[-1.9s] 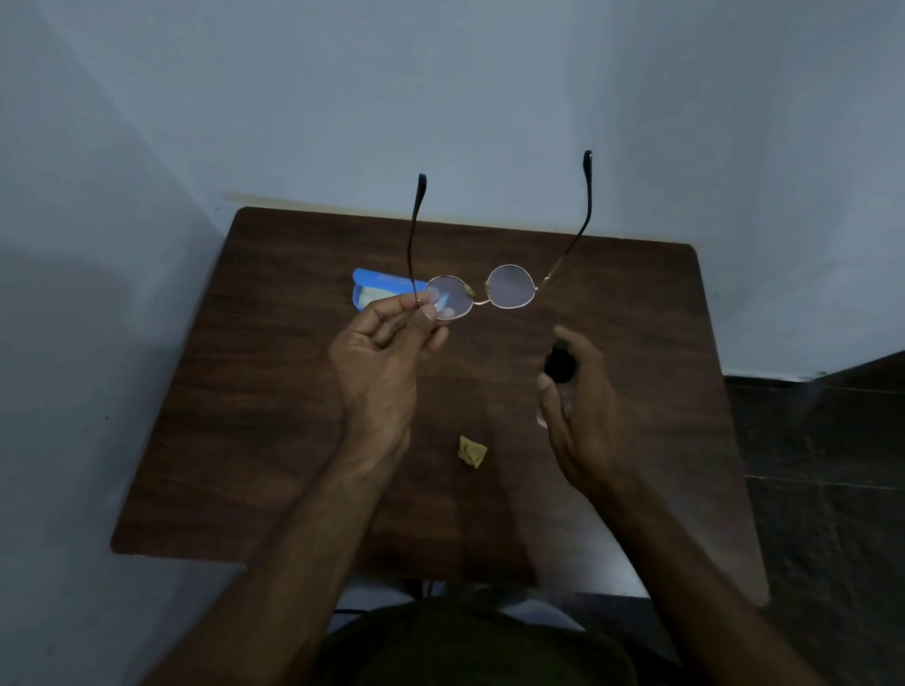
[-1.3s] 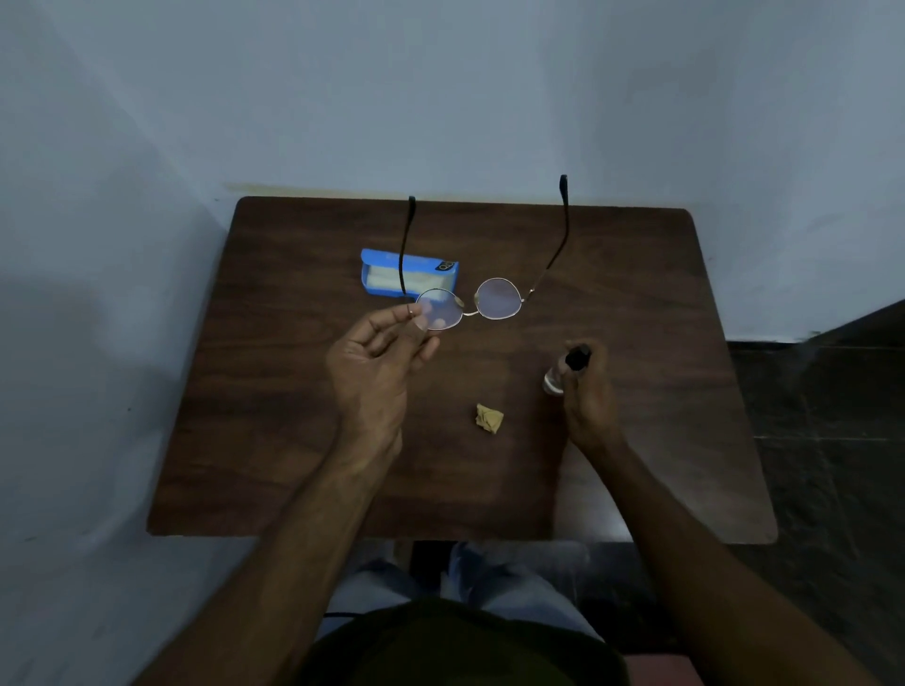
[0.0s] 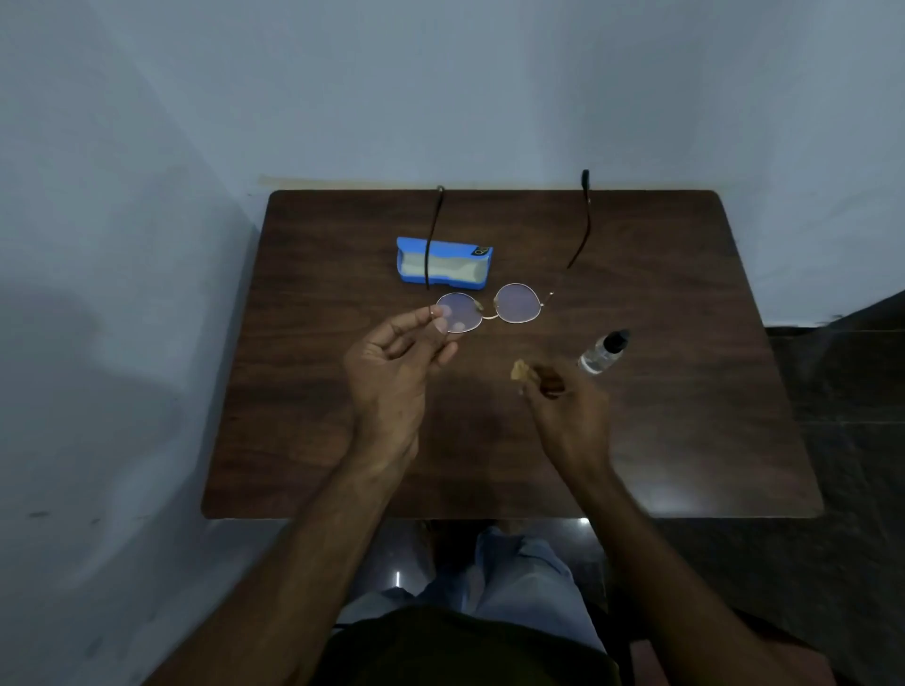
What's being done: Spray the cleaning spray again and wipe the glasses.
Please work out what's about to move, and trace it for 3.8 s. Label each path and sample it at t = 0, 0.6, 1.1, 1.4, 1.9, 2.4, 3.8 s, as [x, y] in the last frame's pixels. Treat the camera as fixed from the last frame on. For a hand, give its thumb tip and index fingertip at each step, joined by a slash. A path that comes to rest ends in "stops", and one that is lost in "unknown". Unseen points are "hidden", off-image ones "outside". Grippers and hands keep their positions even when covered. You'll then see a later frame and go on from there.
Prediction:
round metal-framed eyeglasses: [489, 313] [510, 312] [515, 318] [520, 316] [537, 315] [542, 302] [512, 239]
small yellow cleaning cloth: [525, 373] [470, 306] [474, 309] [470, 299] [502, 306] [491, 283] [454, 223]
left hand: [440, 326]/[436, 315] [464, 328]/[458, 317] [464, 330]/[461, 318] [468, 328]/[467, 314] [475, 324]/[474, 308] [482, 311]/[479, 295] [456, 267]/[446, 247]
right hand: [524, 373]/[525, 368] [474, 311]/[470, 306] [481, 313]/[479, 310] [486, 310]/[479, 307] [503, 308]/[507, 308] [504, 293]/[502, 289] [471, 241]/[465, 213]

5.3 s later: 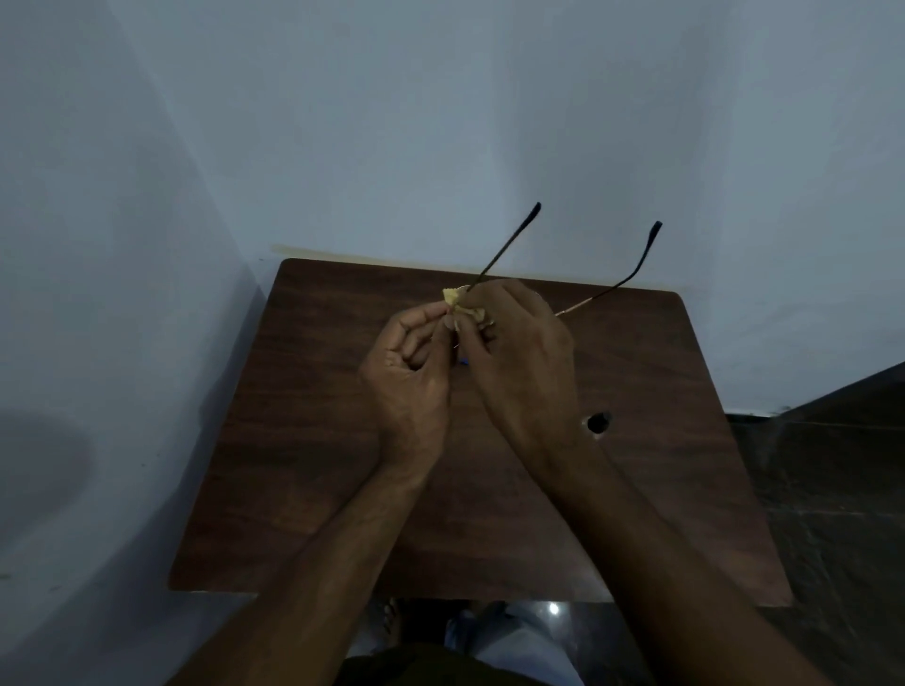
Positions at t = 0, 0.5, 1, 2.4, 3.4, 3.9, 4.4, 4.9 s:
round metal-framed eyeglasses: [496, 317] [507, 316] [508, 307] [491, 291] [491, 307] [492, 305] [493, 301] [487, 296]
small yellow cleaning cloth: [460, 301] [485, 322] [512, 312] [503, 288] [503, 296] [524, 300] [511, 299] [517, 290]
left hand: [449, 325]/[443, 305] [457, 320]/[449, 308] [460, 319]/[450, 310] [452, 297]/[438, 293] [454, 313]/[438, 303] stops
right hand: [469, 318]/[464, 310] [502, 338]/[497, 332] [511, 340]/[523, 313] [510, 300]/[510, 285] [506, 333]/[509, 310] [525, 335]/[536, 308] [510, 347]/[522, 314] [527, 313]/[525, 299]

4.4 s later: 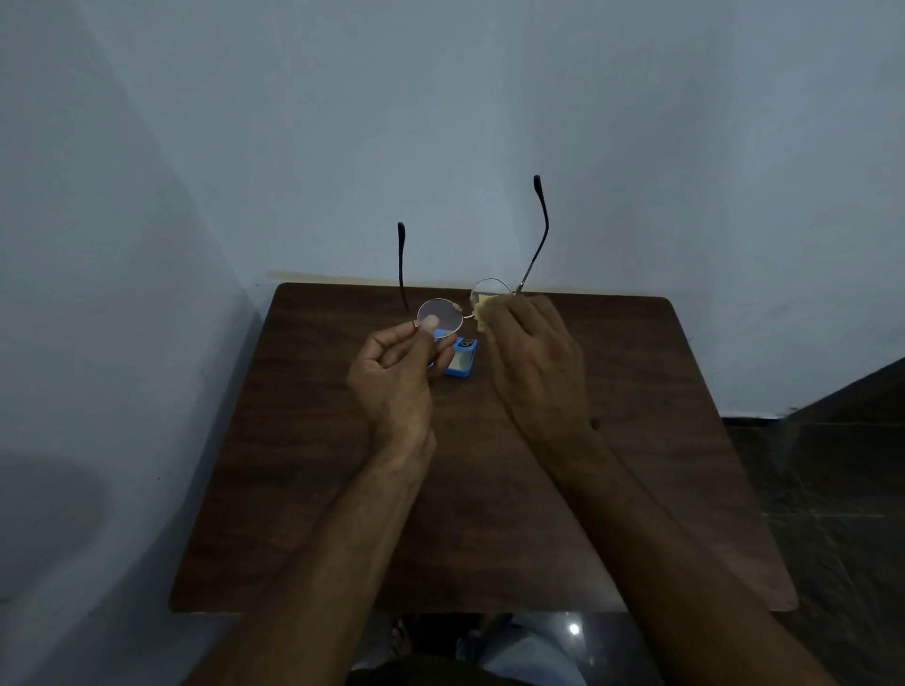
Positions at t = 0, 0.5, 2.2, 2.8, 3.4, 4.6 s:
round metal-framed eyeglasses: [467, 313] [460, 308] [459, 299] [477, 307] [483, 314] [452, 332]
small yellow cleaning cloth: [484, 310] [488, 300] [459, 269] [475, 285] [462, 312] [458, 326]
left hand: [433, 326]/[420, 324] [427, 323]/[415, 323] [419, 313]/[420, 294] [437, 313]/[438, 301] [448, 329]/[443, 317] [430, 325]/[434, 332]
right hand: [485, 356]/[494, 324] [500, 322]/[497, 309] [477, 267]/[478, 265] [479, 291]/[482, 284] [473, 325]/[466, 316] [465, 338]/[463, 318]

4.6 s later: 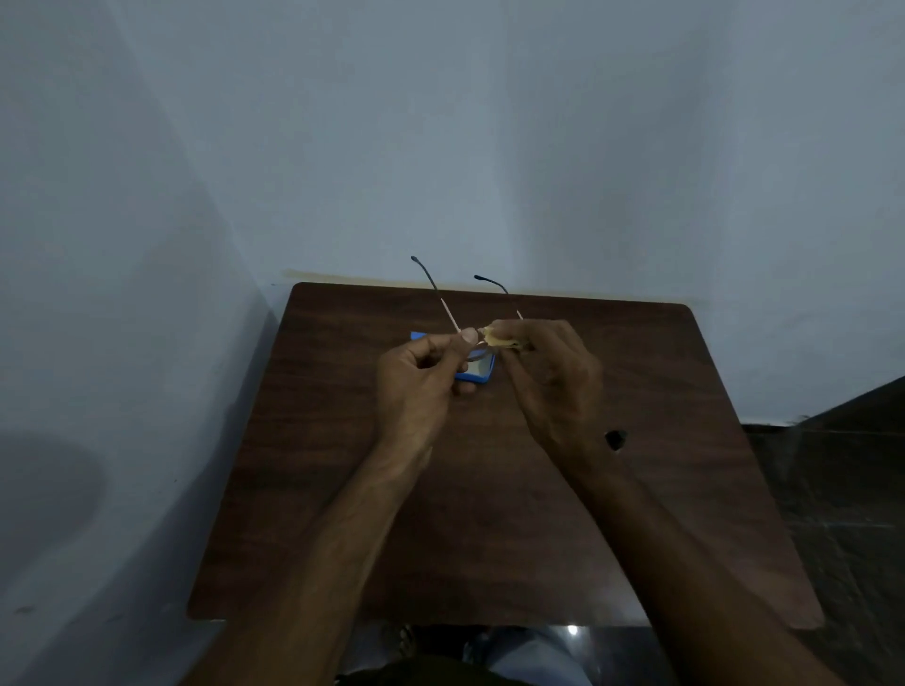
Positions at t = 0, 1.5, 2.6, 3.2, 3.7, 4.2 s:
round metal-framed eyeglasses: [489, 344] [501, 311] [501, 302] [501, 317] [504, 324] [501, 276]
small yellow cleaning cloth: [496, 338] [519, 301] [535, 297] [531, 303] [510, 325] [539, 256]
left hand: [466, 336]/[469, 342] [454, 316]/[468, 321] [454, 312]/[462, 317] [467, 320]/[465, 329] unknown
right hand: [503, 350]/[502, 329] [528, 316]/[530, 297] [539, 306]/[548, 288] [539, 304]/[540, 300] [524, 327]/[526, 317] [538, 265]/[551, 253]

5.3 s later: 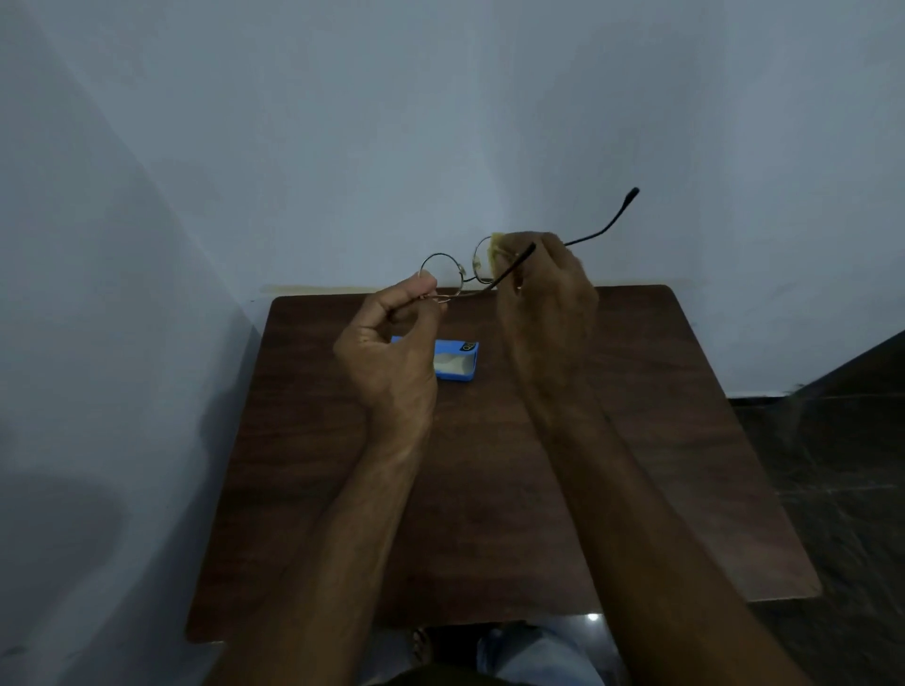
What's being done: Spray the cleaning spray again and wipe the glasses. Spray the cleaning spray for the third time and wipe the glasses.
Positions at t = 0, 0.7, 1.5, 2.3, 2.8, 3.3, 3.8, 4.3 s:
round metal-framed eyeglasses: [470, 274] [456, 282] [465, 300] [461, 339] [461, 368] [464, 375] [461, 377] [412, 390]
clear spray bottle with black nozzle: [579, 442] [579, 442] [579, 442] [579, 442] [579, 442] [579, 442] [595, 430] [500, 441]
small yellow cleaning cloth: [499, 253] [460, 288] [470, 312] [434, 347] [509, 446] [518, 457] stops
left hand: [430, 303]/[421, 276] [423, 311]/[413, 297] [430, 332]/[423, 321] [427, 351]/[401, 324] [429, 385]/[422, 375] [428, 383]/[424, 374] [424, 387]/[419, 375] [378, 404]/[373, 391]
right hand: [511, 254]/[509, 249] [465, 303]/[463, 286] [470, 322]/[483, 317] [454, 358]/[442, 345] [508, 447]/[511, 445] [559, 475]/[601, 462] [573, 434]/[586, 427] [475, 425]/[469, 394]

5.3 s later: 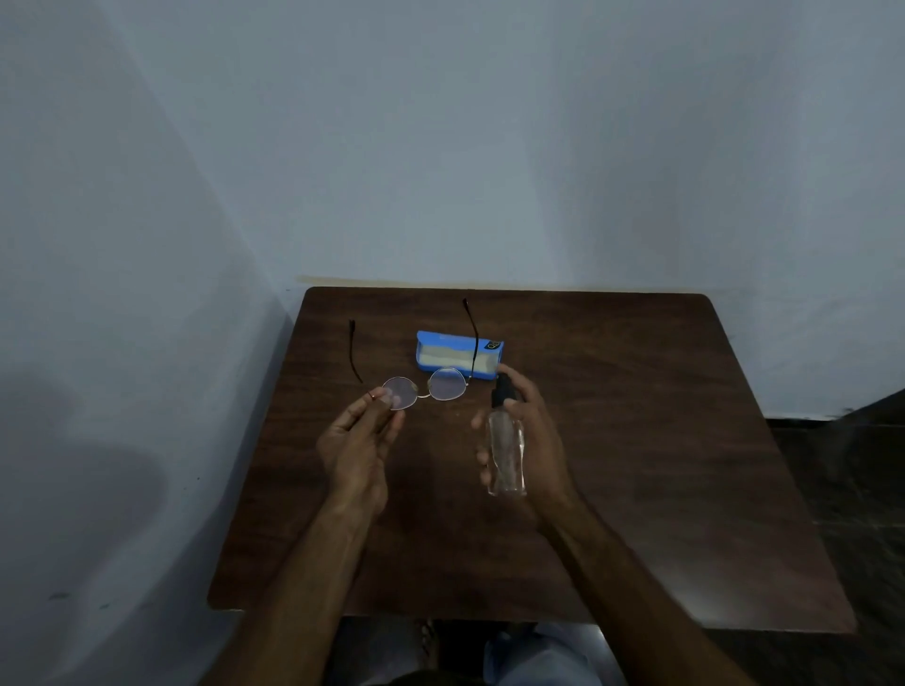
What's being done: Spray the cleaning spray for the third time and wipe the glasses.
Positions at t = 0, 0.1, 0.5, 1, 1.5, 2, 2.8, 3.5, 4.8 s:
round metal-framed eyeglasses: [424, 392] [425, 392] [429, 397] [426, 401] [431, 401] [442, 388] [447, 395] [450, 393] [470, 418]
clear spray bottle with black nozzle: [506, 440] [506, 442] [497, 446] [484, 439] [495, 406] [420, 457] [424, 410] [489, 455] [591, 440]
left hand: [390, 402]/[384, 390] [390, 402]/[386, 390] [396, 405]/[389, 395] [393, 410]/[386, 400] [400, 409]/[393, 398] [407, 398]/[409, 386] [409, 408]/[411, 403] [419, 396]/[414, 386] [438, 417]/[434, 406]
right hand: [503, 403]/[494, 373] [505, 405]/[495, 370] [490, 398]/[470, 402] [483, 400]/[477, 375] [501, 371]/[495, 337] [418, 420]/[403, 402] [424, 369]/[414, 337] [484, 425]/[498, 386] [540, 483]/[556, 476]

